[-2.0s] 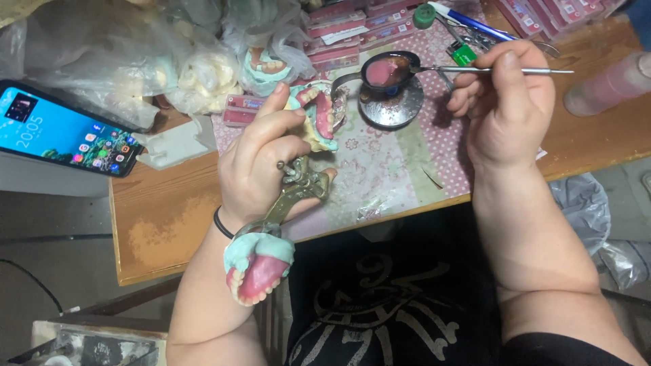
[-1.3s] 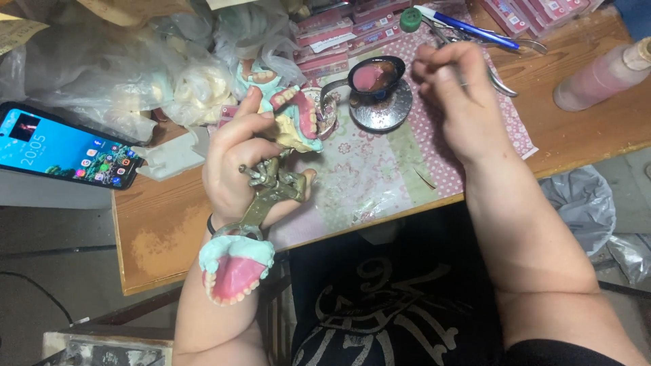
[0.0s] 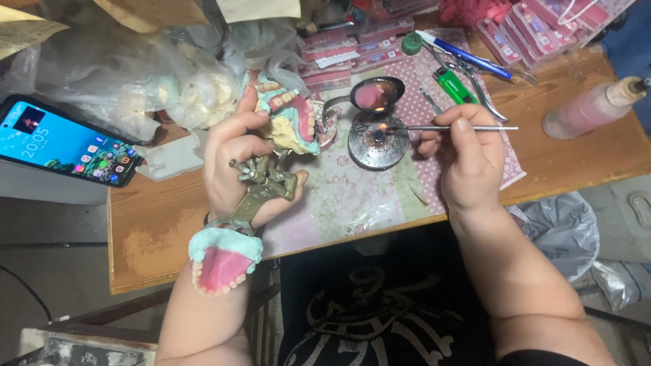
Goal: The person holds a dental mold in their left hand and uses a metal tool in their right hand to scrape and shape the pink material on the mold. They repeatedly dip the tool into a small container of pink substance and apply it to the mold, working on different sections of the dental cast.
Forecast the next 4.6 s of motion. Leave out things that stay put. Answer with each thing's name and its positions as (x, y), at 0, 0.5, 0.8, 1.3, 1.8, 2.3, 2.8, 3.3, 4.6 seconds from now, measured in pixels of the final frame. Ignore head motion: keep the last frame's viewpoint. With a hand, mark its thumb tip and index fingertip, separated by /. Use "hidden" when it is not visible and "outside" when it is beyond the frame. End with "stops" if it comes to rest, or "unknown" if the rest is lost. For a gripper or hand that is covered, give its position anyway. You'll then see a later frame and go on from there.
dental casts on a brass hinged articulator: (264, 179) (269, 171) (265, 170) (257, 174) (266, 193) (262, 196) (261, 192) (260, 189) (263, 175)
thin metal wax spatula: (448, 128) (435, 141) (444, 140) (443, 129) (448, 100) (445, 136) (388, 186) (437, 161) (378, 214)
left hand: (316, 173)/(270, 149) (321, 172)/(272, 145) (315, 174)/(267, 143) (294, 174)/(249, 142) (294, 200)/(255, 169) (283, 193)/(253, 174) (279, 201)/(248, 171) (276, 201)/(245, 169) (249, 179)/(253, 148)
right hand: (459, 118)/(439, 120) (449, 126)/(435, 128) (449, 130)/(436, 133) (447, 123)/(436, 125) (453, 89)/(442, 94) (454, 125)/(434, 130) (395, 189)/(387, 181) (446, 151)/(427, 154) (387, 226)/(371, 211)

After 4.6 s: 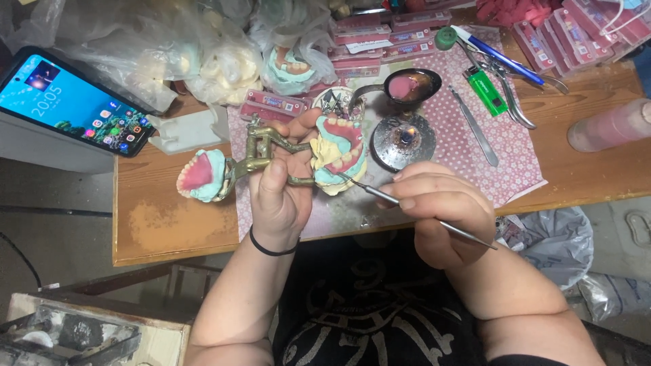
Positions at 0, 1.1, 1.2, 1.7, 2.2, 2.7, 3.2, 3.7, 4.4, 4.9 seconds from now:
dental casts on a brass hinged articulator: (295, 160) (297, 174) (295, 174) (294, 173) (295, 173) (292, 174) (288, 173) (287, 172) (293, 171) (293, 171)
thin metal wax spatula: (417, 210) (453, 165) (424, 194) (388, 224) (486, 103) (453, 153) (375, 227) (422, 213) (486, 128) (394, 202)
left hand: (281, 162)/(287, 130) (292, 169)/(292, 151) (291, 169)/(294, 150) (279, 168)/(287, 149) (283, 167)/(291, 150) (279, 170)/(289, 152) (270, 170)/(282, 148) (269, 171)/(281, 148) (274, 165)/(290, 149) (271, 162)/(289, 147)
right hand: (428, 224)/(407, 207) (469, 153)/(445, 160) (439, 199)/(419, 189) (383, 240)/(372, 225) (500, 91)/(479, 95) (475, 146)/(449, 144) (372, 246)/(359, 229) (418, 236)/(399, 212) (498, 117)/(475, 119) (400, 206)/(381, 200)

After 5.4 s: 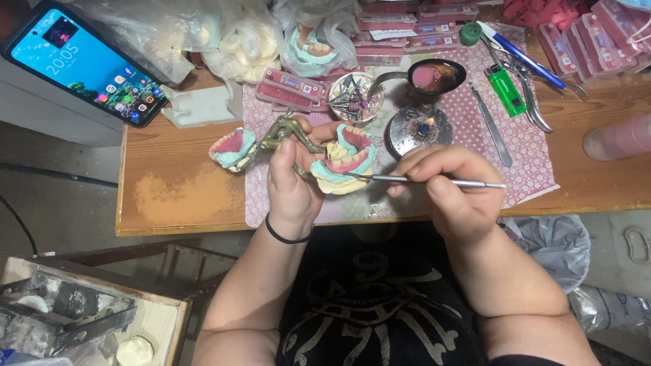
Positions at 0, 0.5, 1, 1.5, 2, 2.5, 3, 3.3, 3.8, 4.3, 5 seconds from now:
dental casts on a brass hinged articulator: (309, 156) (317, 157) (320, 158) (322, 161) (323, 161) (323, 163) (323, 172) (327, 179) stops
thin metal wax spatula: (422, 180) (492, 151) (512, 97) (439, 167) (427, 179) (511, 126) (527, 95) (501, 157) (469, 183) (478, 192) (458, 205)
left hand: (283, 141)/(306, 130) (287, 139)/(314, 134) (288, 133)/(324, 134) (291, 133)/(326, 132) (294, 133)/(328, 133) (291, 134)/(330, 135) (286, 137)/(321, 142) (288, 142)/(321, 163) (288, 140)/(315, 147) (289, 144)/(315, 168) (290, 150)/(326, 151)
right hand: (431, 184)/(410, 180) (505, 146)/(483, 143) (532, 83)/(507, 89) (452, 164)/(429, 164) (441, 180)/(423, 178) (546, 117)/(510, 121) (546, 79)/(523, 85) (523, 147)/(495, 154) (477, 184)/(460, 176) (483, 196)/(465, 184) (475, 212)/(447, 204)

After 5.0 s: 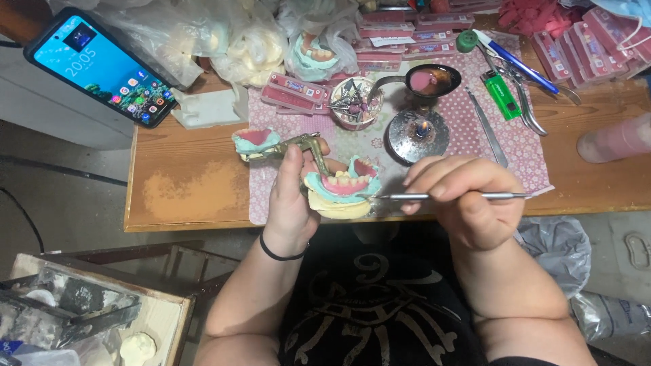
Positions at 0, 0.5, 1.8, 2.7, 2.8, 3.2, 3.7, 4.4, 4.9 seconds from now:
dental casts on a brass hinged articulator: (325, 177) (328, 176) (309, 179) (324, 190) (327, 192) (335, 180) (345, 188) (366, 180) (364, 186)
thin metal wax spatula: (448, 195) (413, 207) (382, 160) (382, 160) (384, 160) (397, 157) (511, 113) (501, 105) (450, 165)
left hand: (292, 148)/(327, 150) (295, 147)/(326, 149) (228, 137)/(303, 122) (283, 195)/(309, 148) (291, 200)/(317, 157) (353, 210)/(310, 137) (361, 214)/(333, 146) (380, 208)/(371, 142) (380, 214)/(375, 151)
right hand: (462, 201)/(437, 196) (419, 226)/(388, 206) (340, 255)/(380, 193) (336, 242)/(374, 188) (339, 242)/(376, 188) (340, 230)/(385, 180) (516, 109)/(511, 75) (502, 99)/(498, 95) (454, 163)/(448, 163)

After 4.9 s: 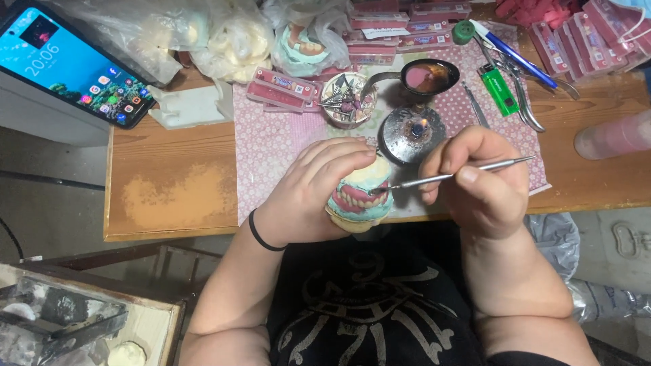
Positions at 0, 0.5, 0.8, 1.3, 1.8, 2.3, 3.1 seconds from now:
dental casts on a brass hinged articulator: (360, 193) (359, 195) (360, 191) (357, 192) (356, 190) (354, 190) (347, 188)
thin metal wax spatula: (453, 174) (459, 181) (509, 103) (505, 94) (440, 167) (453, 164) (496, 115)
left hand: (377, 221)/(372, 157) (377, 223)/(370, 159) (376, 224)/(365, 158) (375, 223)/(360, 155) (374, 223)/(356, 154) (371, 222)/(353, 154) (366, 223)/(340, 154)
right hand: (458, 173)/(451, 171) (459, 188)/(455, 179) (513, 99)/(500, 93) (517, 84)/(503, 86) (447, 164)/(434, 163) (460, 163)/(451, 159) (510, 104)/(488, 109)

